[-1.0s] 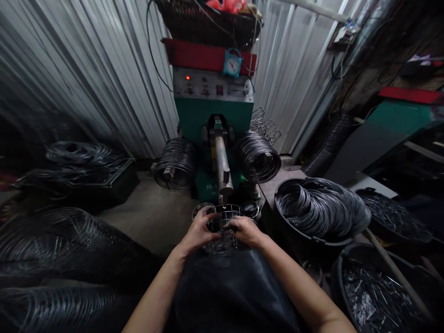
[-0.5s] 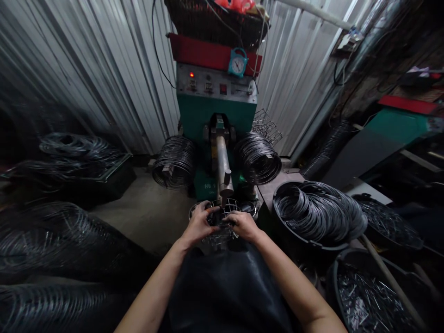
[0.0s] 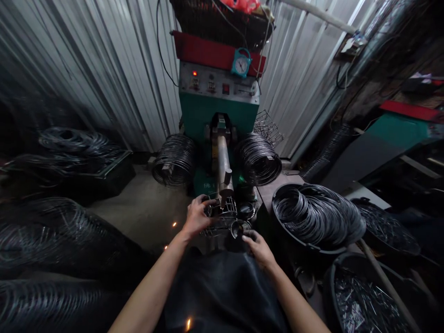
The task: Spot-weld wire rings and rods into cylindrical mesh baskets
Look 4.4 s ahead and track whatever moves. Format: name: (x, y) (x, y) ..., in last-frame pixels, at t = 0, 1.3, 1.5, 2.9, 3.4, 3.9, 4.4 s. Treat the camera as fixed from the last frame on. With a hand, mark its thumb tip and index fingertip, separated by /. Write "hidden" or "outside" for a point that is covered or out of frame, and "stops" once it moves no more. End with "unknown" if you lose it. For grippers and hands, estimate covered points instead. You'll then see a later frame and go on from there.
cylindrical wire mesh basket: (221, 215) (224, 228) (222, 225) hidden (229, 243) (227, 248) (226, 240)
left hand: (216, 219)/(215, 202) (217, 228)/(217, 211) (218, 229)/(217, 212) unknown
right hand: (242, 237)/(243, 234) (259, 273)/(258, 270) (256, 283)/(255, 283) (257, 282)/(252, 270) (237, 249)/(233, 243) (232, 261)/(226, 251) (231, 251)/(223, 248)

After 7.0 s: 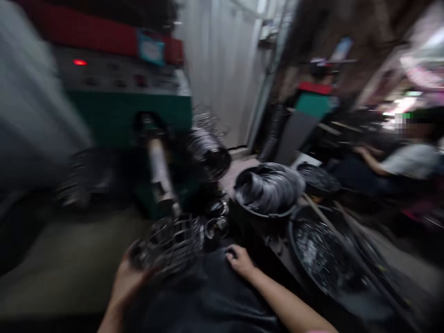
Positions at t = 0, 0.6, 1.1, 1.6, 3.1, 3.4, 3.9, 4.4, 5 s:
cylindrical wire mesh basket: (169, 244) (197, 239) (190, 243) (191, 247) (178, 236) (176, 231) (177, 223) (176, 222) (171, 232)
left hand: (164, 248)/(147, 237) (191, 249)/(180, 227) (187, 255)/(173, 229) (188, 259)/(176, 231) (176, 236)/(164, 214) (176, 227)/(162, 208) (173, 222)/(158, 204) (173, 221)/(155, 202) (167, 245)/(146, 227)
right hand: (226, 254)/(222, 252) (213, 247)/(210, 235) (205, 253)/(203, 240) (196, 249)/(191, 251) (184, 235)/(177, 236) (182, 226)/(176, 223) (220, 241)/(220, 240) (225, 239)/(225, 237) (222, 247)/(219, 248)

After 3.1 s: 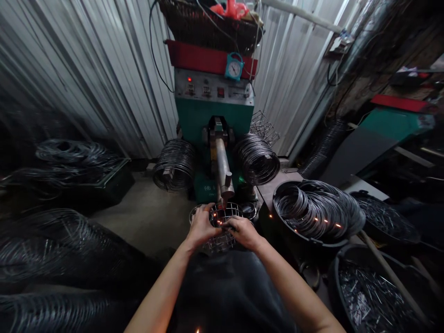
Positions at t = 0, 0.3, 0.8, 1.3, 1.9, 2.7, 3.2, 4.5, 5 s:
cylindrical wire mesh basket: (222, 228) (221, 222) (222, 216) (221, 215) (216, 222) (226, 234) (225, 229) (224, 216) (221, 211)
left hand: (221, 227)/(215, 205) (221, 219)/(214, 199) (220, 214)/(211, 194) (220, 213)/(209, 192) (212, 232)/(199, 210) (222, 245)/(217, 214) (221, 240)/(217, 211) (220, 221)/(212, 199) (219, 213)/(207, 195)
right hand: (227, 229)/(222, 227) (227, 220)/(222, 216) (255, 248)/(254, 247) (260, 248)/(260, 246) (256, 255)/(252, 255) (233, 244)/(226, 239) (229, 239)/(224, 235) (236, 232)/(237, 223) (255, 245)/(254, 244)

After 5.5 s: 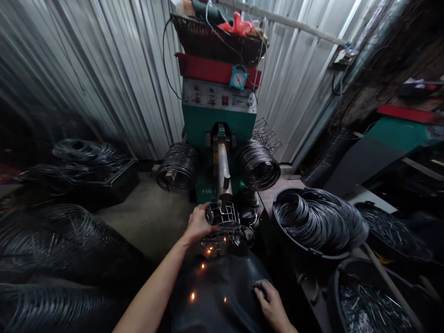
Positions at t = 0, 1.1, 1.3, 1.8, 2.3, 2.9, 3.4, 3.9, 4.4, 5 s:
cylindrical wire mesh basket: hidden (214, 230) (216, 245) (221, 244) (223, 241) (220, 229) (219, 223) (218, 217) (221, 223) (224, 230)
right hand: (254, 283)/(252, 286) (251, 269)/(247, 264) (237, 261)/(232, 256) (227, 251)/(220, 249) (225, 252)/(219, 248) (225, 232)/(219, 231) (225, 223)/(220, 222) (246, 249)/(244, 251) (252, 255)/(247, 258) (256, 261)/(249, 263)

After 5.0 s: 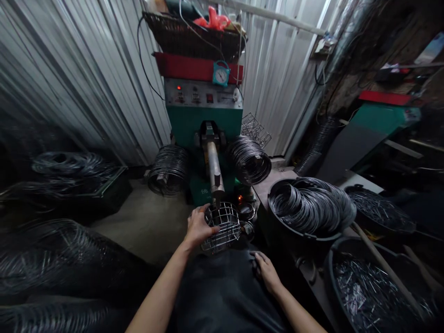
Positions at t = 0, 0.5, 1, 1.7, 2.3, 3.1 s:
cylindrical wire mesh basket: (221, 227) (217, 224) (217, 222) (216, 224) (198, 234) (200, 227)
small wire spacer frame: hidden hidden hidden (209, 253) (139, 288) (157, 264)
left hand: (215, 227)/(209, 205) (211, 204)/(209, 204) (207, 195)/(206, 197) (183, 252)/(187, 253) (117, 299)/(126, 297) (160, 281)/(156, 283)
right hand: (255, 252)/(249, 255) (234, 207)/(230, 208) (221, 196)/(221, 200) (222, 208)/(225, 212) (212, 225)/(217, 231) (209, 219)/(213, 224)

